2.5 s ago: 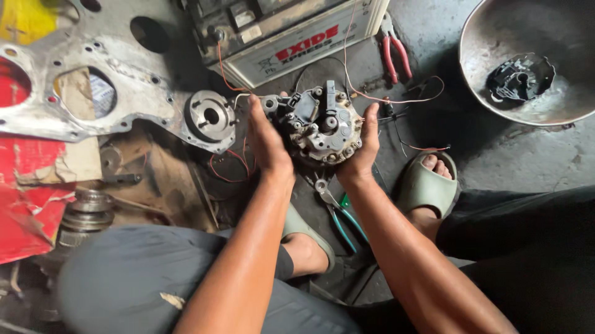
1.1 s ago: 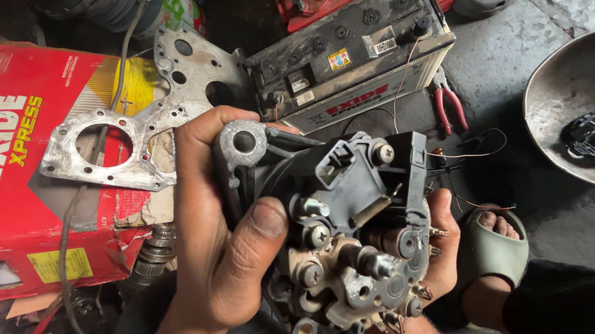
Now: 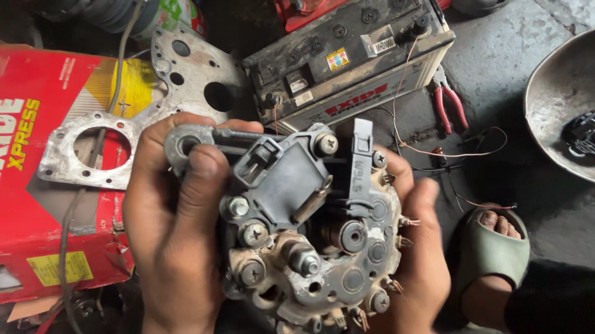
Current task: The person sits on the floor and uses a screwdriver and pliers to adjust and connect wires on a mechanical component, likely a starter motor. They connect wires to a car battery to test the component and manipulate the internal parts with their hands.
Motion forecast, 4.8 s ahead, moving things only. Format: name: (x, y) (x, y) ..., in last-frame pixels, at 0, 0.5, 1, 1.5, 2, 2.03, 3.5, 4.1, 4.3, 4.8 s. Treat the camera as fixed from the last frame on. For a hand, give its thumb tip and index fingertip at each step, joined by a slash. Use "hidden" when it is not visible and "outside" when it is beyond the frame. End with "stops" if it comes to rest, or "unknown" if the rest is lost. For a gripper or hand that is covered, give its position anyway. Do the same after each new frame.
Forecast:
grey metal alternator (motor unit): (311, 227) (318, 241) (333, 225) (328, 218) (328, 219) (328, 219) (327, 221) (322, 219) (317, 218) (305, 234)
left hand: (209, 151)/(216, 130) (224, 223)/(191, 176) (236, 199)/(203, 166) (233, 197)/(199, 165) (230, 197)/(199, 165) (230, 197)/(199, 165) (223, 189)/(195, 162) (218, 186)/(192, 163) (215, 188)/(190, 165) (201, 166)/(189, 162)
right hand: (424, 189)/(362, 145) (351, 323)/(397, 153) (368, 280)/(407, 155) (358, 266)/(394, 150) (359, 265)/(395, 152) (360, 264)/(396, 152) (359, 265)/(399, 152) (359, 277)/(387, 151) (365, 280)/(379, 150) (380, 316)/(345, 166)

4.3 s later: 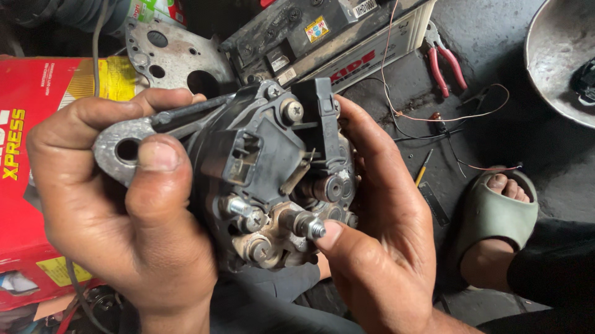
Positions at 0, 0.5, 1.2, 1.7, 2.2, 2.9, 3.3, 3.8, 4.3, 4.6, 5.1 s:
grey metal alternator (motor unit): (272, 174) (263, 195) (276, 194) (299, 192) (368, 155) (345, 163) (353, 165) stops
green-handled screwdriver: (422, 170) (422, 170) (422, 170) (422, 170) (422, 170) (422, 170) (422, 170) (422, 170) (388, 228) (403, 205) (403, 203)
short hacksaw blade piece: (434, 204) (434, 204) (434, 204) (434, 204) (434, 204) (434, 204) (434, 204) (434, 204) (434, 204) (434, 204) (410, 240)
left hand: (163, 153)/(139, 134) (153, 135)/(144, 133) (192, 124)/(195, 113) (230, 121)/(238, 117) (317, 107)/(315, 118) (301, 119)/(302, 135) (275, 74)/(263, 75) outside outside/(70, 140) outside/(3, 115) outside/(80, 97)
right hand: (321, 230)/(339, 102) (336, 262)/(306, 123) (345, 259)/(325, 120) (359, 218)/(342, 124) (404, 148)/(390, 105) (375, 147)/(377, 112) (444, 115)/(466, 81) (464, 114)/(506, 73) (394, 210)/(417, 229) (408, 209)/(425, 209) (424, 202)/(452, 202)

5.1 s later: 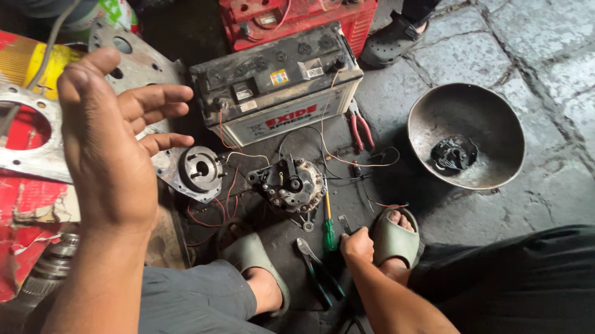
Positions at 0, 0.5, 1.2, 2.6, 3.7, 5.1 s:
small metal nut: hidden hidden hidden (342, 206) hidden (295, 193)
short hacksaw blade piece: (345, 225) (348, 207) (341, 190) (341, 190) hidden hidden
left hand: (77, 88)/(118, 64) (100, 79)/(133, 58) (158, 150)/(156, 121) (298, 150)/(285, 108) (236, 90)/(192, 35) (237, 95)/(191, 40)
right hand: (341, 230)/(361, 231) (343, 209)/(355, 212) (324, 144)/(323, 140) (349, 204)/(342, 200) (297, 197)/(298, 187) (295, 205)/(297, 191)

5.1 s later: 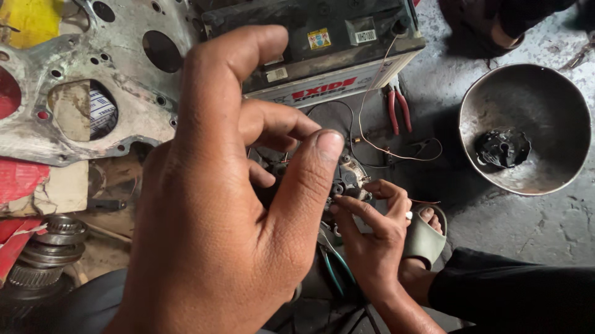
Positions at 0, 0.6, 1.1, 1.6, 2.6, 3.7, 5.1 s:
grey metal alternator (motor unit): (344, 183) (344, 183) (344, 183) (344, 183) (344, 183) (334, 194) (338, 184)
left hand: (333, 134)/(268, 37) (332, 135)/(268, 41) (310, 125)/(253, 45) (278, 103)/(225, 39) (289, 166)/(274, 132) (293, 192)/(316, 188) (307, 180)/(318, 171)
right hand: (332, 213)/(337, 200) (326, 213)/(330, 199) (349, 207)/(351, 197) (361, 212)/(360, 227) (347, 204)/(352, 219) (372, 166)/(367, 178) (336, 201)/(334, 194)

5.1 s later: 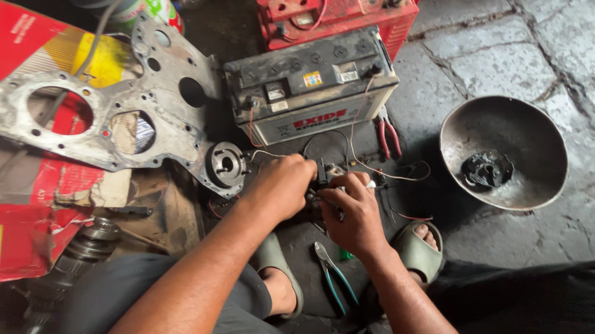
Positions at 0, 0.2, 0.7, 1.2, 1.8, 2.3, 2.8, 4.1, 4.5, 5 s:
grey metal alternator (motor unit): (324, 186) (324, 181) (321, 189) (323, 188) (325, 188) (329, 193) (324, 200) (318, 202) stops
left hand: (299, 186)/(309, 178) (306, 184)/(313, 172) (302, 188)/(291, 180) (304, 199)/(293, 187) (306, 198)/(297, 179) (309, 199)/(295, 176) (299, 204)/(298, 180) (282, 195)/(286, 162) (277, 190)/(281, 190) (276, 186)/(275, 184)
right hand: (324, 203)/(321, 194) (324, 196)/(324, 189) (345, 186)/(347, 173) (354, 180)/(352, 171) (352, 188)/(359, 164) (328, 222)/(335, 218) (332, 239)/(347, 230) (360, 207)/(356, 207) (362, 209)/(355, 209) (354, 211)/(347, 211)

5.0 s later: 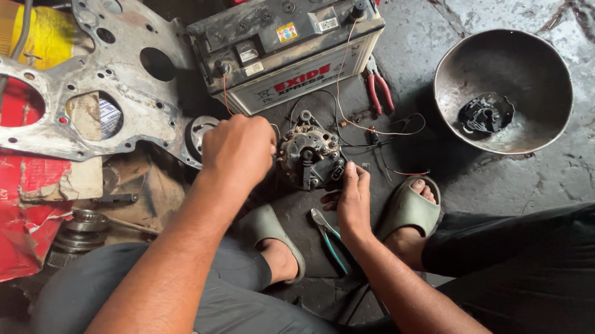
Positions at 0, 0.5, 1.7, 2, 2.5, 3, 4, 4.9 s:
grey metal alternator (motor unit): (311, 158) (312, 155) (261, 143) (285, 149) (314, 155) (309, 156) stops
thin test wire with bulb: (374, 135) (374, 135) (374, 135) (374, 135) (374, 135) (374, 135) (374, 118) (365, 139)
left hand: (269, 147)/(268, 145) (262, 146)/(242, 144) (168, 158)/(180, 128) (210, 161)/(216, 155) (150, 131)/(159, 107) (156, 131)/(161, 111) (196, 122)/(180, 109) (204, 132)/(186, 124)
right hand: (352, 165)/(345, 167) (345, 165)/(335, 176) (385, 132)/(376, 139) (335, 152)/(329, 134) (327, 164)/(330, 149) (407, 144)/(399, 143) (386, 108)/(404, 115) (403, 134)/(426, 139)

